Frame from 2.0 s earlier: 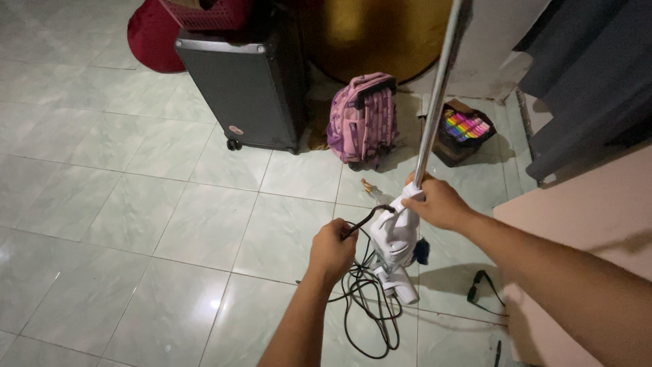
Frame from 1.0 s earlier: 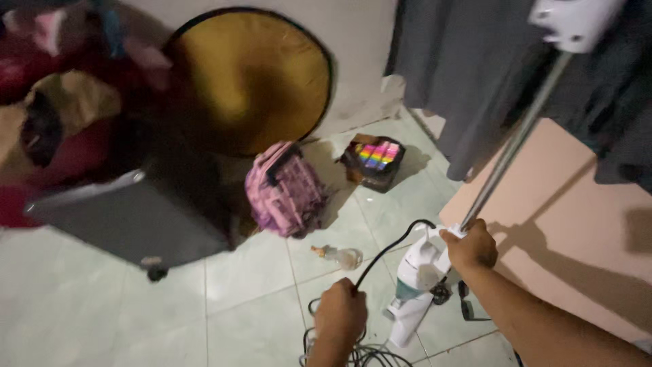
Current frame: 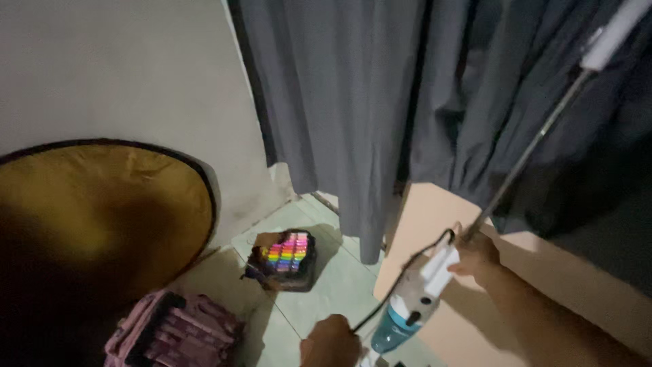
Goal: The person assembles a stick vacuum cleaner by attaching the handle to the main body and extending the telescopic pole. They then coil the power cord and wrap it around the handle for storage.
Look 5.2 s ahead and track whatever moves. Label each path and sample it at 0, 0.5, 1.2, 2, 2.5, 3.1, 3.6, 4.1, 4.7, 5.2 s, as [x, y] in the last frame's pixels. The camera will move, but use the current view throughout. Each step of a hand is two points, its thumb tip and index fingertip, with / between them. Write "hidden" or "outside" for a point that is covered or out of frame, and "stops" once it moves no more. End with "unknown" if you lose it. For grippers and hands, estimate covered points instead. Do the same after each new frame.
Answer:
white and teal stick vacuum cleaner: [423, 285] [422, 251] [390, 317] [404, 239] [384, 232] [366, 202] hidden hidden hidden hidden
black power cord: [365, 322] [408, 265] [379, 271] [352, 225] [346, 206] [328, 206] [331, 181] [372, 229] [321, 296] [254, 300]
left hand: [357, 348]/[344, 339] [401, 281]/[409, 279] [383, 262]/[394, 252] [351, 237]/[357, 228] [343, 217]/[346, 212] [326, 219]/[328, 208] [333, 187]/[331, 179] [387, 271]/[393, 278] [304, 228]/[314, 248] [183, 217]/[219, 239]
right hand: [448, 262]/[463, 243] [419, 284]/[395, 303] [428, 259]/[433, 256] [398, 182]/[400, 177] [370, 175]/[378, 178] [371, 141]/[381, 125] [364, 167]/[364, 172] [373, 160]/[364, 164] [329, 155]/[311, 174] [229, 216]/[226, 250]

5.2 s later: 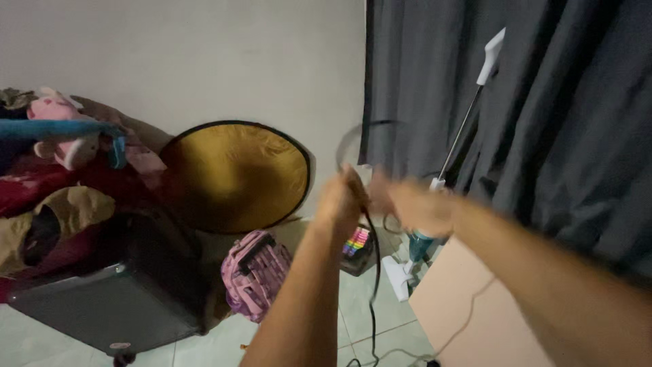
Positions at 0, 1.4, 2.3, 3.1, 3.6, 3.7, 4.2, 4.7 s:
black power cord: [373, 232] [382, 219] [356, 198] [352, 160] [353, 187] [338, 204] [337, 215] [339, 193]
left hand: [346, 162]/[361, 185] [364, 161]/[364, 159] [321, 141]/[337, 147] [363, 175]/[369, 189] [359, 216]/[367, 230] [327, 159]/[328, 174] [314, 159]/[327, 175] [295, 134]/[315, 149]
right hand: [382, 168]/[371, 189] [381, 232]/[372, 223] [362, 230]/[369, 228] [372, 139]/[357, 151] [413, 100]/[391, 120] [359, 203]/[354, 207] [348, 182]/[332, 202] [360, 236]/[340, 228]

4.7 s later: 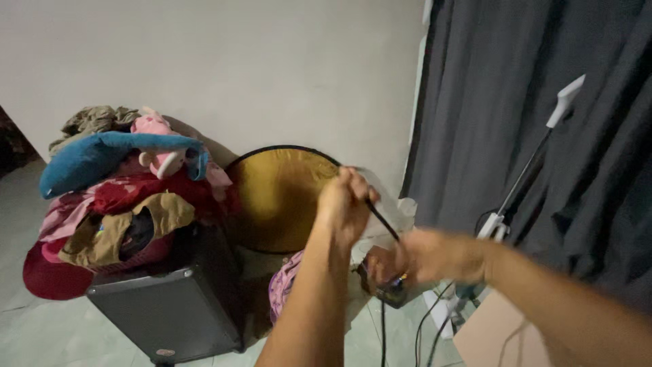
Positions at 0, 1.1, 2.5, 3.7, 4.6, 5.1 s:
black power cord: [385, 224] [356, 271] [410, 217] [364, 268] [404, 215] [328, 211]
left hand: [347, 166]/[363, 182] [367, 229]/[377, 239] [403, 195]/[430, 215] [324, 183]/[331, 187] [420, 226]/[428, 237] [305, 156]/[310, 169]
right hand: [405, 266]/[384, 257] [426, 195]/[445, 201] [408, 190]/[392, 202] [448, 255]/[450, 264] [416, 177]/[419, 176] [414, 287]/[412, 287]

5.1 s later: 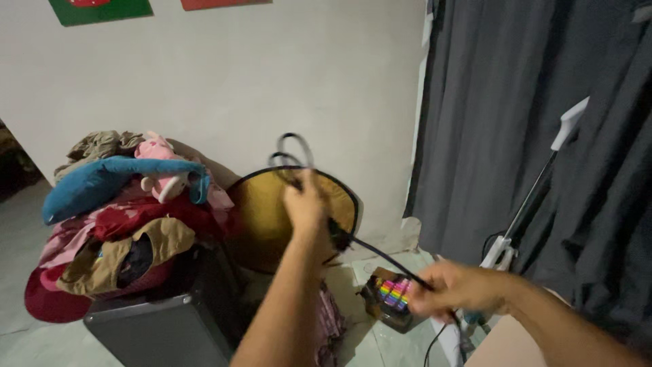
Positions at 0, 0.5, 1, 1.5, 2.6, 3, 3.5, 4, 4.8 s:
black power cord: [331, 224] [392, 211] [416, 236] [391, 207] [357, 224] [377, 224] [402, 244] [340, 207] [380, 217]
left hand: [309, 169]/[313, 182] [404, 231]/[400, 242] [419, 227]/[436, 249] [401, 201]/[398, 200] [380, 228]/[378, 217] [393, 227]/[399, 229] [415, 236]/[418, 245] [340, 180]/[339, 197] [406, 219]/[396, 231]
right hand: [417, 302]/[415, 302] [413, 176]/[416, 186] [412, 169]/[410, 182] [432, 189]/[411, 189] [411, 181]/[417, 217] [386, 204]/[397, 225] [382, 183]/[386, 186] [400, 297]/[399, 297] [375, 148]/[388, 146]

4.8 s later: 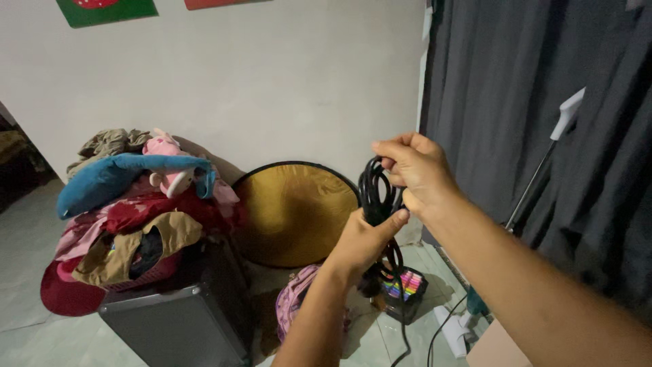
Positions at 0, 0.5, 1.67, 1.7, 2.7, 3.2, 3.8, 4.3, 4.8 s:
black power cord: [379, 214] [315, 178] [369, 222] [366, 218] [359, 208] [379, 221] [299, 192] [370, 217] [358, 206]
left hand: [405, 215]/[395, 228] [324, 157]/[324, 170] [380, 219]/[384, 219] [377, 216]/[380, 216] [366, 201]/[370, 219] [403, 222]/[401, 223] [327, 185]/[320, 186] [402, 223]/[393, 222] [372, 201]/[371, 205]
right hand: [374, 146]/[387, 144] [391, 273]/[397, 284] [364, 159]/[364, 162] [365, 157]/[365, 160] [367, 149]/[370, 158] [377, 148]/[387, 147] [421, 230]/[417, 242] [380, 169]/[380, 174] [405, 167]/[399, 165]

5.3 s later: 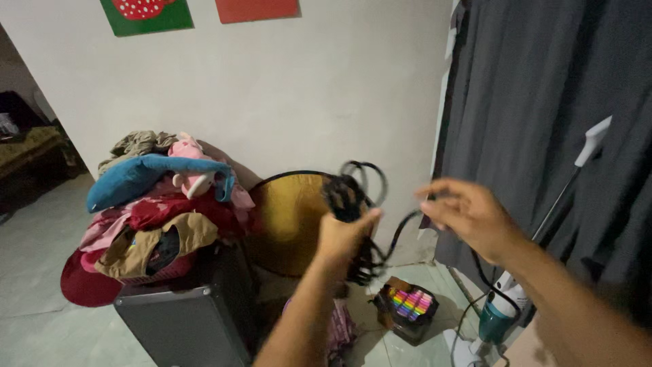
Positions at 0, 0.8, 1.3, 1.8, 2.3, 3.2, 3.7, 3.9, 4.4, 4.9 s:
black power cord: [357, 216] [410, 222] [355, 203] [412, 218] [381, 196] [436, 235] [434, 218] [409, 207] [428, 205] [498, 215]
left hand: [376, 210]/[369, 213] [428, 215]/[425, 220] [373, 191]/[366, 198] [445, 229]/[438, 214] [399, 196]/[399, 199] [444, 223]/[454, 233] [455, 227]/[453, 214] [417, 200]/[418, 203] [441, 202]/[439, 198] [516, 209]/[512, 207]
right hand: [427, 210]/[421, 208] [449, 194]/[445, 191] [466, 239]/[460, 228] [431, 157]/[432, 162] [434, 218]/[409, 226] [460, 180]/[464, 181] [456, 173]/[458, 174] [449, 207]/[430, 223] [498, 213]/[501, 216] [510, 180]/[509, 180]

